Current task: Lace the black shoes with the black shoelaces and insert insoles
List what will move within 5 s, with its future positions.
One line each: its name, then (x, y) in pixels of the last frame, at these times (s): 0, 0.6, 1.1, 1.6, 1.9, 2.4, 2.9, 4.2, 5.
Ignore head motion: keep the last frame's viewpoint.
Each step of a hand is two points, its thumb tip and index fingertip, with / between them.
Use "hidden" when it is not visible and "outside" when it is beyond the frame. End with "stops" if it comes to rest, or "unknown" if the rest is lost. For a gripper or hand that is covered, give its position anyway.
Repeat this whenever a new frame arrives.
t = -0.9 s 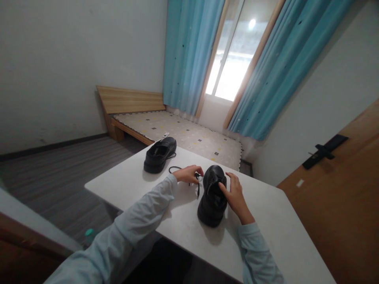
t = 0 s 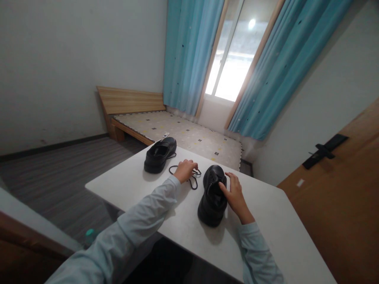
black leather shoe: (213, 196) (213, 196) (213, 197) (213, 201) stops
left hand: (194, 173)/(197, 170) (216, 189)/(220, 176) (219, 190)/(224, 179) (219, 198)/(221, 200) (223, 195)/(222, 193) (226, 198)/(223, 198) (225, 199)/(221, 200) (224, 193)/(223, 192) (229, 194)/(234, 190)
right hand: (221, 182)/(224, 173) (222, 182)/(221, 175) (224, 181)/(221, 176) (228, 182)/(223, 177) stops

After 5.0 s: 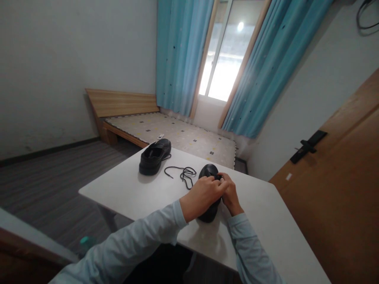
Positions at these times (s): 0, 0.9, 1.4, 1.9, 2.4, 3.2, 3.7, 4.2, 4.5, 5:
dark gray insole: hidden (207, 194) (203, 198) (202, 200) (190, 203) (200, 179) (199, 172) (186, 174) (183, 175) (181, 171)
left hand: (220, 190)/(224, 186) (206, 205)/(207, 207) (208, 187)/(199, 182) (204, 190)/(199, 191) (192, 192)/(187, 192) (199, 175)/(195, 179) (198, 173)/(194, 173) (184, 173)/(183, 172) (179, 176)/(178, 172) (187, 186)/(191, 181)

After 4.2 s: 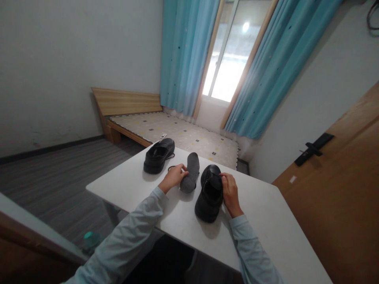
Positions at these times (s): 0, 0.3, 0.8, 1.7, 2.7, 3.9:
black leather shoe: (209, 194) (209, 194) (209, 194) (209, 194) (210, 191) (185, 163)
dark gray insole: (191, 173) (187, 174) (186, 170) (173, 168) (173, 168) hidden
left hand: (188, 172)/(187, 171) (183, 175)/(181, 172) (190, 185)/(194, 180) (200, 181)/(203, 175) (207, 211)/(211, 200) (181, 173)/(186, 167)
right hand: (224, 177)/(219, 176) (224, 177)/(219, 176) (223, 177)/(219, 176) (224, 177)/(219, 176) (227, 184)/(224, 181) (225, 185)/(221, 183)

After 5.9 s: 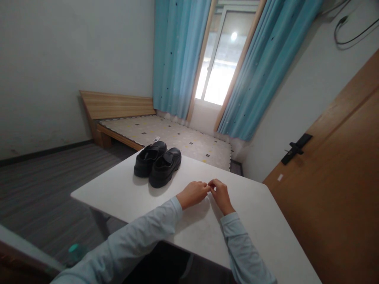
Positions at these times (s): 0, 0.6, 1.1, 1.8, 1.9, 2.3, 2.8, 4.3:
black leather shoe: (165, 167) (165, 167) (165, 167) (169, 167) (170, 167) (190, 166) (206, 185) (206, 195)
left hand: (207, 193)/(208, 191) (193, 173)/(195, 172) (181, 165)/(181, 162) (170, 171)/(175, 163) (174, 170)/(178, 162) (192, 177)/(197, 168) (208, 201)/(213, 193) (202, 181)/(203, 174)
right hand: (212, 187)/(208, 188) (208, 188)/(205, 188) (211, 188)/(206, 187) (214, 187)/(208, 187) (214, 187)/(208, 187) (217, 185)/(211, 184) (225, 179)/(221, 177) (213, 183)/(212, 176)

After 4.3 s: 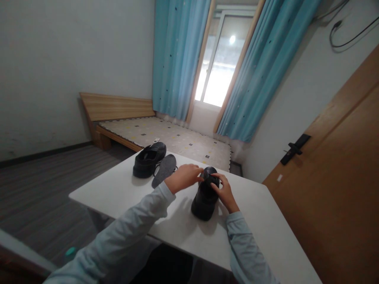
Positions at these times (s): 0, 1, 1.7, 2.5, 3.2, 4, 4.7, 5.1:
black leather shoe: (205, 195) (205, 193) (205, 194) (205, 195) (209, 196) (212, 197) stops
black shoelace: (158, 168) (158, 168) (158, 168) (158, 168) (158, 168) (158, 168) (171, 173) (175, 175)
dark gray insole: (165, 170) (164, 175) (174, 177) (177, 170) (191, 187) (193, 188) stops
left hand: (202, 181)/(202, 174) (173, 161)/(177, 156) (177, 166)/(178, 160) (182, 152)/(184, 150) (190, 170)/(190, 167) (195, 176)/(194, 169) (173, 180)/(169, 170) (174, 179)/(173, 174)
right hand: (212, 183)/(212, 176) (211, 183)/(211, 175) (211, 184)/(211, 176) (214, 185)/(211, 177) (219, 186)/(214, 178) (225, 183)/(220, 179) stops

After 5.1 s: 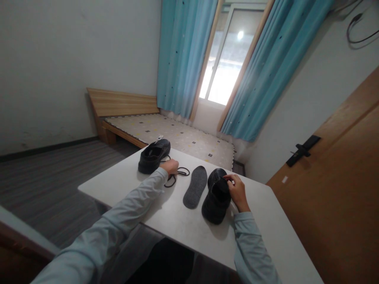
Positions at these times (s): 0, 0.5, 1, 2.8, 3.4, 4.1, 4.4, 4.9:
black leather shoe: (217, 196) (215, 197) (214, 197) (215, 198) (210, 198) (208, 206) (221, 200) (218, 193)
black shoelace: (177, 173) (191, 170) (187, 172) (188, 176) stops
dark gray insole: (195, 187) (193, 183) (192, 183) (198, 175) (217, 198) (219, 205) (207, 213) (201, 224)
left hand: (176, 176)/(176, 171) (189, 173)/(188, 170) (188, 167)/(184, 169) (190, 181)/(194, 180) (215, 209)/(207, 209) (208, 170)/(212, 164) (207, 176)/(214, 174) (220, 190)/(228, 193)
right hand: (228, 182)/(224, 178) (227, 182)/(222, 179) (227, 182)/(221, 179) (225, 179)/(221, 179) (226, 178)/(223, 179) (221, 180)/(219, 183) (225, 180)/(221, 179) (215, 186)/(217, 178)

